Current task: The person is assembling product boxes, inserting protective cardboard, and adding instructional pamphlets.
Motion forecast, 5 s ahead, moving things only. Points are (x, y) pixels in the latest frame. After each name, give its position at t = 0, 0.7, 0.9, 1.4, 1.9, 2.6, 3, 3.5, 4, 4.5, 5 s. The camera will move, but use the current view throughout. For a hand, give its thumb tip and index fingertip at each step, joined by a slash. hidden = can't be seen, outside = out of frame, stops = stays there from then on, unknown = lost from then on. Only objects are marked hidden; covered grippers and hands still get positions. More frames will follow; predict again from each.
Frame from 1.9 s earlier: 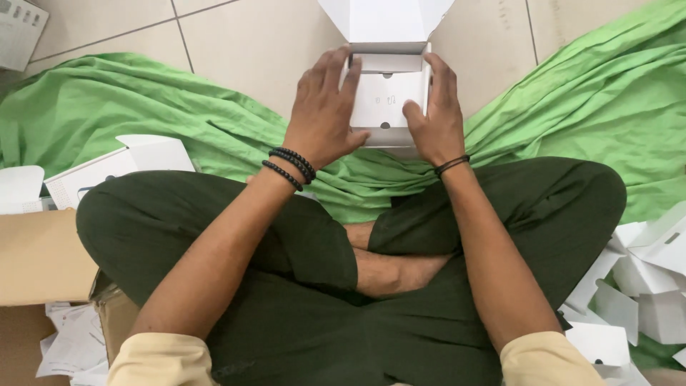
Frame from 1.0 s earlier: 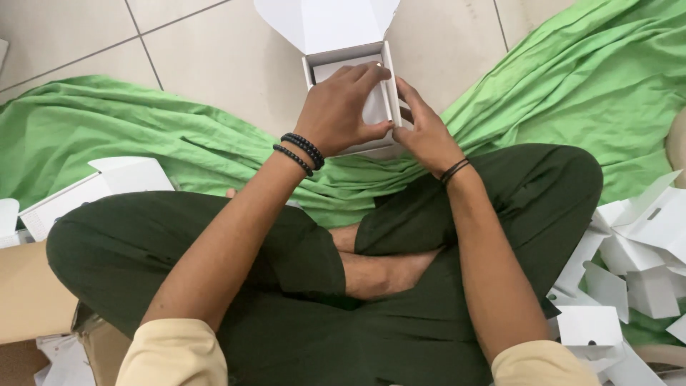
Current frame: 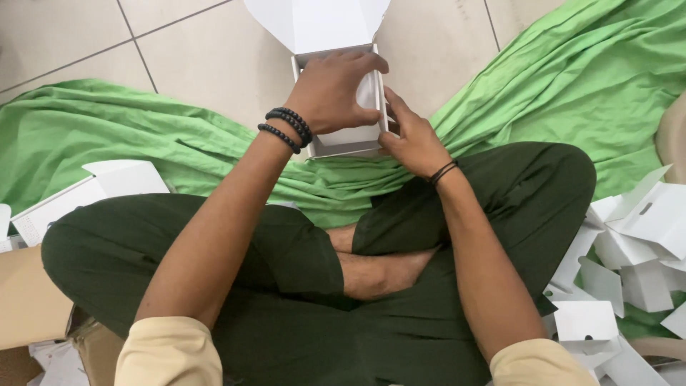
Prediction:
white product box with hinged lid: (339, 99) (339, 100) (338, 95) (335, 92) (337, 93) (348, 90) (357, 78) (355, 92) (381, 29) (374, 34) (374, 44)
folded white cardboard insert with round holes: (362, 96) (361, 100) (364, 100) (361, 104) (349, 78) (345, 92) (345, 92) hidden hidden hidden hidden
left hand: (378, 114)/(379, 68) (377, 123)/(376, 76) (378, 120)/(377, 72) (374, 126)/(376, 82) (336, 100)/(339, 82) (245, 7)/(282, 5) (258, 23)/(300, 36) (326, 90)/(285, 53) (307, 44)/(322, 45) (310, 25)/(318, 44) outside
right hand: (384, 137)/(387, 85) (382, 138)/(386, 89) (383, 134)/(386, 89) (380, 133)/(384, 92) (382, 129)/(386, 92) outside (439, 12)/(405, 18) (390, 92)/(399, 49) (438, 45)/(428, 44) (425, 50)/(422, 46) (438, 45)/(435, 36)

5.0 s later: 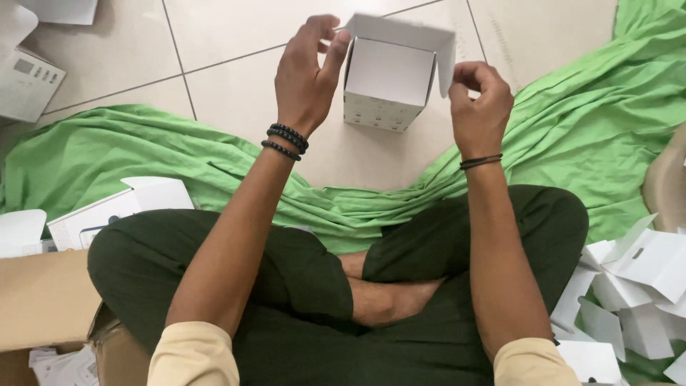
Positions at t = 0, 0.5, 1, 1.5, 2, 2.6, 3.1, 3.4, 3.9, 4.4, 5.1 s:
white product box with hinged lid: (391, 75) (392, 77) (397, 73) (397, 67) (397, 77) (344, 72) hidden hidden hidden hidden hidden
left hand: (345, 34)/(340, 31) (348, 54)/(344, 37) (354, 51)/(351, 33) (355, 59)/(348, 33) (362, 77)/(348, 51) (302, 92)/(295, 94) (326, 131)/(312, 119) (331, 145)/(319, 127) (339, 180)/(333, 170) (264, 91)/(262, 82) outside
right hand: (452, 82)/(450, 74) (449, 96)/(455, 56) (441, 87)/(451, 62) (447, 86)/(464, 50) (418, 92)/(451, 51) (354, 158)/(359, 141) (334, 136)/(327, 81) (343, 152)/(338, 98) (353, 173)/(347, 138) (311, 104)/(312, 70) (280, 47)/(267, 15)

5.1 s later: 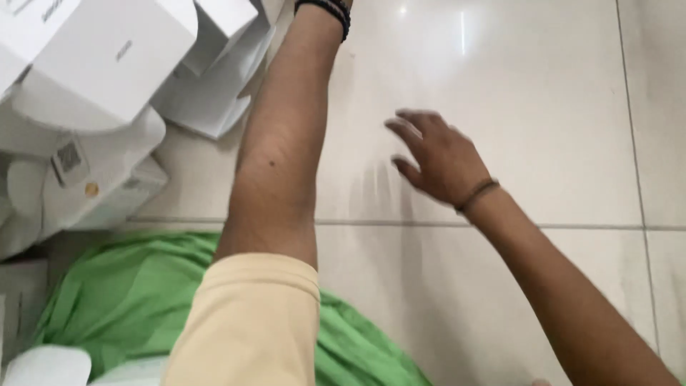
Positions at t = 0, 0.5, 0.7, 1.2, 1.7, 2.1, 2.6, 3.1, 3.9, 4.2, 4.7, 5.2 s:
white product box with hinged lid: hidden (361, 28) (388, 83) (404, 223) (483, 243) (511, 249) (479, 264) stops
white pamphlet with QR code drawing: outside outside outside outside outside outside outside outside outside outside outside (553, 293)
white pamphlet with round logo: outside outside outside outside outside outside outside outside outside outside outside (489, 277)
left hand: (340, 33)/(339, 10) (337, 32)/(338, 33) (361, 136)/(360, 135) (402, 272)/(404, 270) (455, 280)/(457, 278) (517, 308)/(514, 312) outside outside outside outside outside (472, 290)/(466, 257)
right hand: (398, 168)/(393, 132) (368, 215)/(368, 174) (368, 238)/(372, 205) (442, 354)/(451, 328) (360, 385)/(368, 362) (371, 375)/(373, 363) outside/(368, 372) outside outside outside/(266, 381) outside/(482, 379) (535, 297)/(559, 266)

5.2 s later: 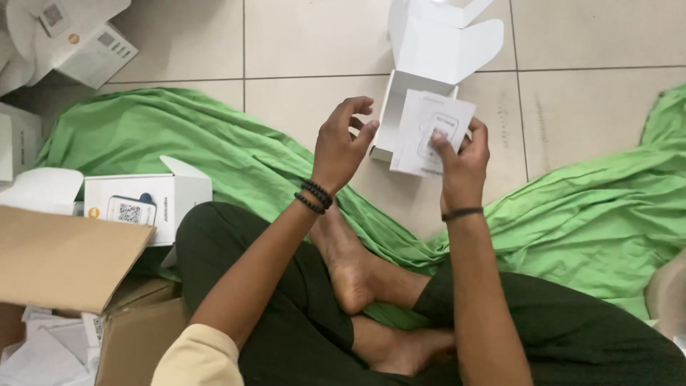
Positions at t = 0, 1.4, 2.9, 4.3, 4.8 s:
white pamphlet with QR code drawing: (442, 131) hidden (383, 143) stops
left hand: (380, 127)/(376, 102) (74, 337)/(60, 324) (434, 231)/(435, 220) (523, 255)/(521, 256) (541, 285)/(538, 282)
right hand: (431, 138)/(452, 116) (79, 334)/(62, 323) (517, 233)/(525, 220) outside outside

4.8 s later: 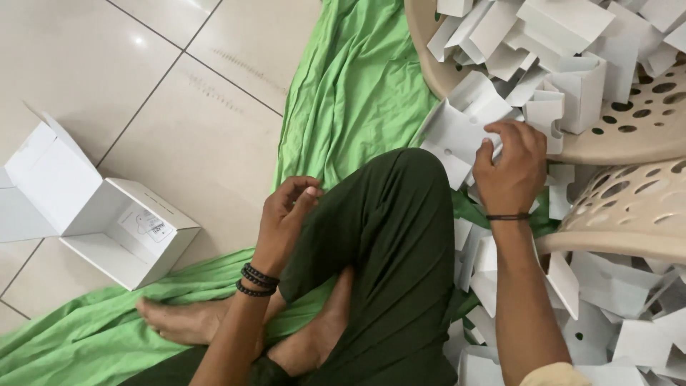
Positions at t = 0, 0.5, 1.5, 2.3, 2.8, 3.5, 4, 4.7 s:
white product box with hinged lid: (126, 231) (126, 231) (126, 231) (111, 233) (144, 222) (129, 217) stops
white cardboard insert with slot: hidden (443, 96) (109, 253) (115, 234) (162, 216) (124, 218) stops
folded white cardboard insert with round holes: (463, 127) hidden hidden hidden hidden (457, 120) (396, 119) (188, 187)
left hand: (311, 189)/(317, 185) (301, 191)/(307, 187) (100, 258)/(100, 249) (107, 225)/(94, 200) (155, 200)/(154, 201) (415, 135)/(412, 111) (354, 112)/(351, 99) (182, 197)/(191, 187)
right hand: (486, 143)/(488, 131) (471, 90)/(474, 64) (176, 212)/(165, 199) (181, 256)/(163, 241) (216, 240)/(199, 229) (468, 143)/(476, 129) (424, 122)/(437, 88) (181, 197)/(157, 140)

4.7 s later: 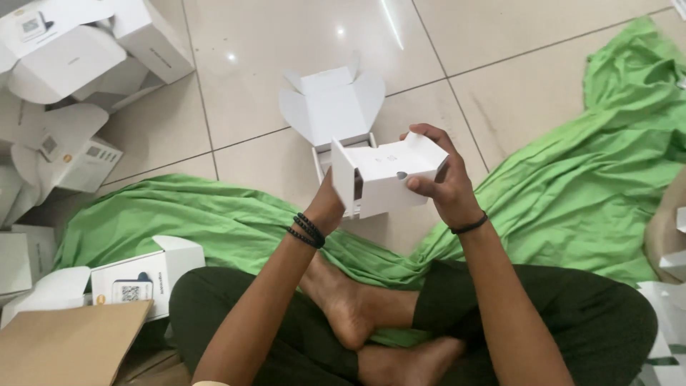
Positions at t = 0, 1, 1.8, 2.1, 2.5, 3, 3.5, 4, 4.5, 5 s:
white product box with hinged lid: (341, 150) (341, 150) (337, 172) (336, 175) (334, 183) (361, 187) (362, 193) (369, 196) (372, 200) (380, 193)
folded white cardboard insert with round holes: (386, 174) (351, 177) (343, 184) (343, 185) (341, 191) (368, 196) (369, 198) (363, 202) (368, 203) (373, 199)
left hand: (363, 172)/(370, 169) (327, 200)/(311, 152) (315, 207)/(306, 160) (319, 209)/(308, 167) (329, 207)/(312, 172) (351, 223)/(335, 173) (356, 221)/(333, 178) (353, 230)/(342, 178) (357, 236)/(346, 175) (345, 241)/(345, 188)
right hand: (406, 188)/(412, 132) (361, 197)/(367, 142) (356, 207)/(358, 166) (359, 208)/(354, 170) (363, 210)/(357, 167) (382, 218)/(387, 177) (384, 221)/(386, 178) (357, 225)/(351, 175) (358, 228)/(347, 180) (365, 221)/(357, 182)

